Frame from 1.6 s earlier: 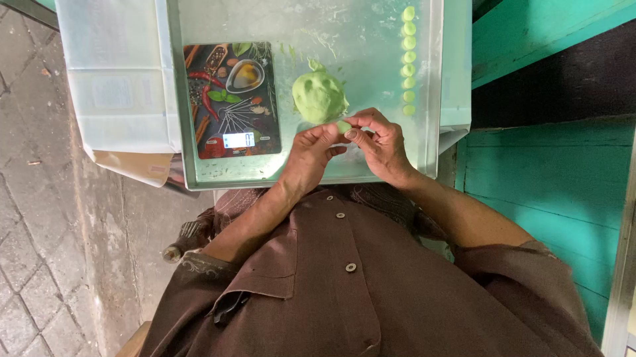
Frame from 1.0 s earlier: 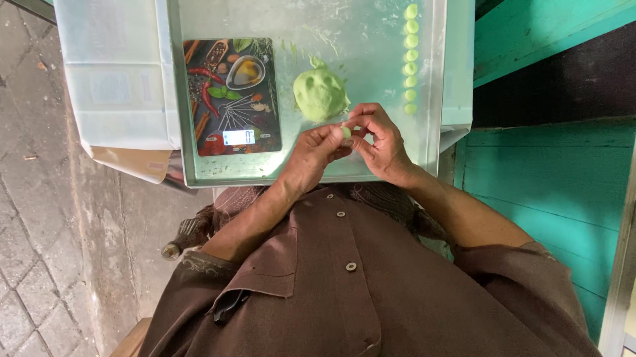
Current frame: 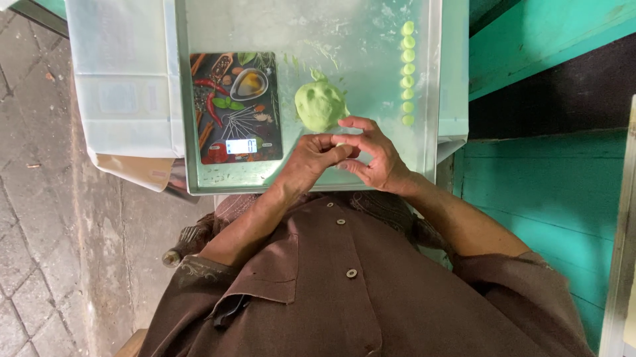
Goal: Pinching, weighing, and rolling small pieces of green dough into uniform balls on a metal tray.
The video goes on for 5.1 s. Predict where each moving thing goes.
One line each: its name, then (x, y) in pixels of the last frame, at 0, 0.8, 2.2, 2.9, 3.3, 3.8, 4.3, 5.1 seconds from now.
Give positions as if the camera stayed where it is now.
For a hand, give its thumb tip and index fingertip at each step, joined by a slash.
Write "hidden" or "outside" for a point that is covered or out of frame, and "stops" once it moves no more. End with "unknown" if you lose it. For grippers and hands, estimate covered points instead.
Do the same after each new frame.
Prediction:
left hand: (353, 145)/(354, 146) (357, 148)/(356, 152) (352, 143)/(351, 146) (354, 147)/(354, 148) (356, 147)/(355, 150) (355, 147)/(352, 150) (353, 147)/(353, 152) (339, 125)/(359, 147)
right hand: (337, 165)/(334, 138) (337, 160)/(339, 141) (337, 161)/(346, 130) (340, 155)/(351, 137) (341, 154)/(351, 137) (337, 162)/(348, 137) stops

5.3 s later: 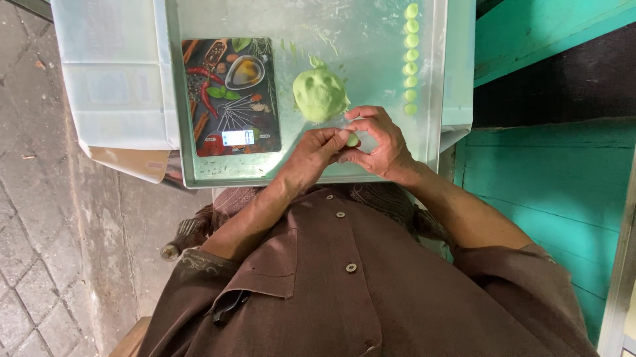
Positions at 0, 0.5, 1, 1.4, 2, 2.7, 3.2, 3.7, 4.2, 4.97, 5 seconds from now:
small green dough ball: (352, 140) (346, 138) (346, 137) (342, 136) (343, 133) (343, 132) (340, 130) (418, 114) (412, 120) stops
left hand: (349, 126)/(354, 147) (348, 134)/(350, 144) (348, 134)/(349, 141) (333, 119)/(348, 138) (345, 132)/(349, 136) (337, 128)/(346, 132) (344, 133)/(345, 134) (325, 119)/(333, 116) (321, 121)/(331, 117) stops
right hand: (336, 157)/(347, 130) (338, 151)/(344, 128) (338, 151)/(347, 128) (340, 144)/(347, 127) (338, 143)/(342, 126) (340, 139)/(346, 127) (341, 140)/(350, 127) (417, 122)/(427, 113) (408, 128)/(417, 119) stops

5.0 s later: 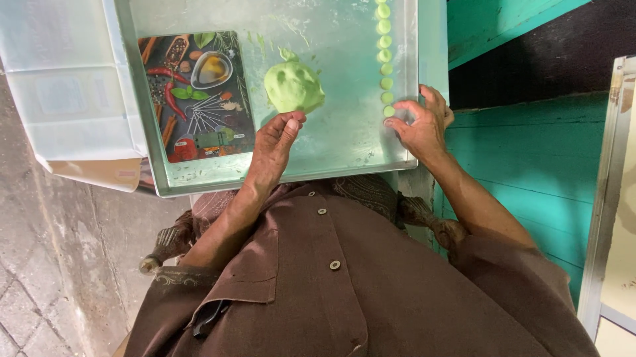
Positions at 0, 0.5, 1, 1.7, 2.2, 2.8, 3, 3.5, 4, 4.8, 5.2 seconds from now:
small green dough piece: hidden hidden hidden (332, 121) (328, 130) hidden hidden hidden (182, 87) stops
left hand: (295, 119)/(304, 114) (300, 126)/(303, 117) (310, 118)/(314, 96) (305, 113)/(315, 91) (332, 135)/(334, 114) (244, 103)/(238, 89) (205, 77)/(202, 78) (180, 83)/(184, 92) (162, 82)/(164, 69) (169, 80)/(173, 69) (172, 83)/(176, 69)
right hand: (384, 121)/(397, 108) (404, 107)/(406, 104) (318, 111)/(318, 88) (333, 124)/(334, 119) (339, 120)/(340, 110) (322, 128)/(317, 127) (329, 122)/(323, 123) (330, 122)/(326, 120) (335, 120)/(330, 117) (342, 107)/(339, 104) (325, 99)/(323, 92)

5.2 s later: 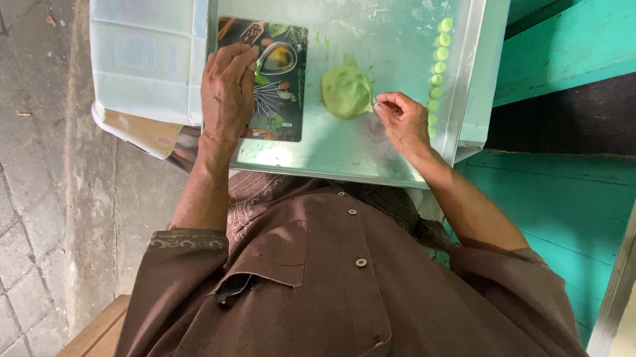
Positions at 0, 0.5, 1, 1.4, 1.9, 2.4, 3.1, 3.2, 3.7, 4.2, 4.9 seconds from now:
small green dough piece: (258, 67) (258, 67) (258, 67) (258, 67) (258, 67) (258, 67) (258, 67) (258, 67) (258, 67) (258, 67) (322, 113)
tiny green dough scrap: hidden hidden hidden (395, 123) (327, 96) (257, 67) (257, 61) (257, 61) (257, 61) (257, 61) hidden
left hand: (252, 61)/(257, 50) (355, 112)/(359, 108) (364, 108)/(368, 106) (379, 127)/(383, 109) (340, 102)/(346, 103) (260, 74)/(256, 66) (246, 52)/(250, 49) (236, 49)/(239, 39) (237, 53)/(236, 38) (240, 56)/(240, 41) (302, 89)/(305, 84)
right hand: (377, 107)/(376, 100) (369, 113)/(375, 100) (378, 117)/(377, 112) (401, 122)/(395, 115) (382, 120)/(378, 126) (379, 124)/(376, 130) (384, 121)/(379, 129) (385, 120)/(379, 128) (381, 123)/(377, 131) (379, 125)/(375, 131) (380, 125)/(376, 118)

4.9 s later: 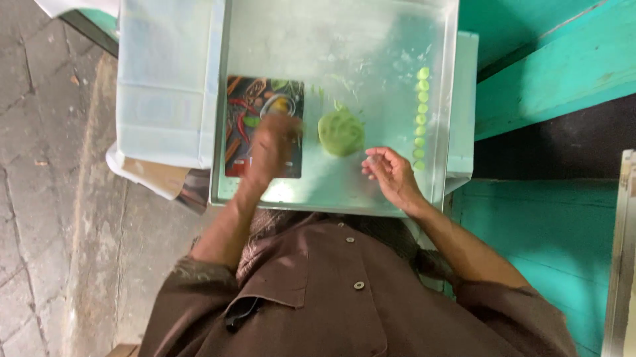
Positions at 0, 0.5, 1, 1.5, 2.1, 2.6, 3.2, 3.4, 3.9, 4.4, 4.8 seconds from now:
small green dough piece: (316, 151) (357, 177) (352, 176) (358, 168) (362, 164) (377, 131) (383, 125) (388, 121) (378, 134) (371, 122) (362, 127)
left hand: (299, 131)/(302, 127) (361, 178)/(361, 174) (348, 175)/(348, 171) (355, 170)/(357, 162) (355, 166)/(355, 159) (373, 127)/(375, 131) (375, 113)/(375, 119) (370, 111)/(383, 124) (368, 119)/(372, 135) (361, 117)/(364, 126) (352, 118)/(356, 129)
right hand: (371, 160)/(367, 154) (358, 172)/(357, 171) (360, 177)/(360, 167) (356, 177)/(360, 166) (365, 169)/(368, 154) (382, 138)/(389, 115) (380, 124)/(380, 123) (381, 121)/(384, 122) (372, 139)/(378, 117) (368, 129)/(372, 115) (368, 129)/(365, 119)

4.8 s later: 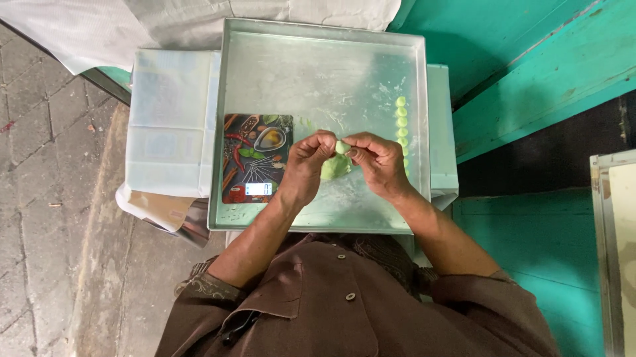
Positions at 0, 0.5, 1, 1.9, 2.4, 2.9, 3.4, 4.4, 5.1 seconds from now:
small green dough piece: (342, 147) (353, 142) (341, 144) (337, 153) (334, 151) (331, 157) (328, 153) (328, 162) (326, 157)
left hand: (332, 139)/(337, 149) (348, 144)/(352, 145) (333, 141)/(339, 147) (329, 145)/(338, 145) (331, 146)/(337, 150) (326, 153)/(331, 157) (322, 153)/(325, 142) (321, 153)/(330, 161) (324, 148)/(323, 147)
right hand: (348, 149)/(345, 140) (356, 141)/(353, 138) (343, 146)/(344, 144) (337, 153)/(341, 142) (336, 151)/(340, 147) (335, 155)/(335, 152) (334, 152)/(333, 149) (326, 163)/(332, 153) (324, 161)/(325, 152)

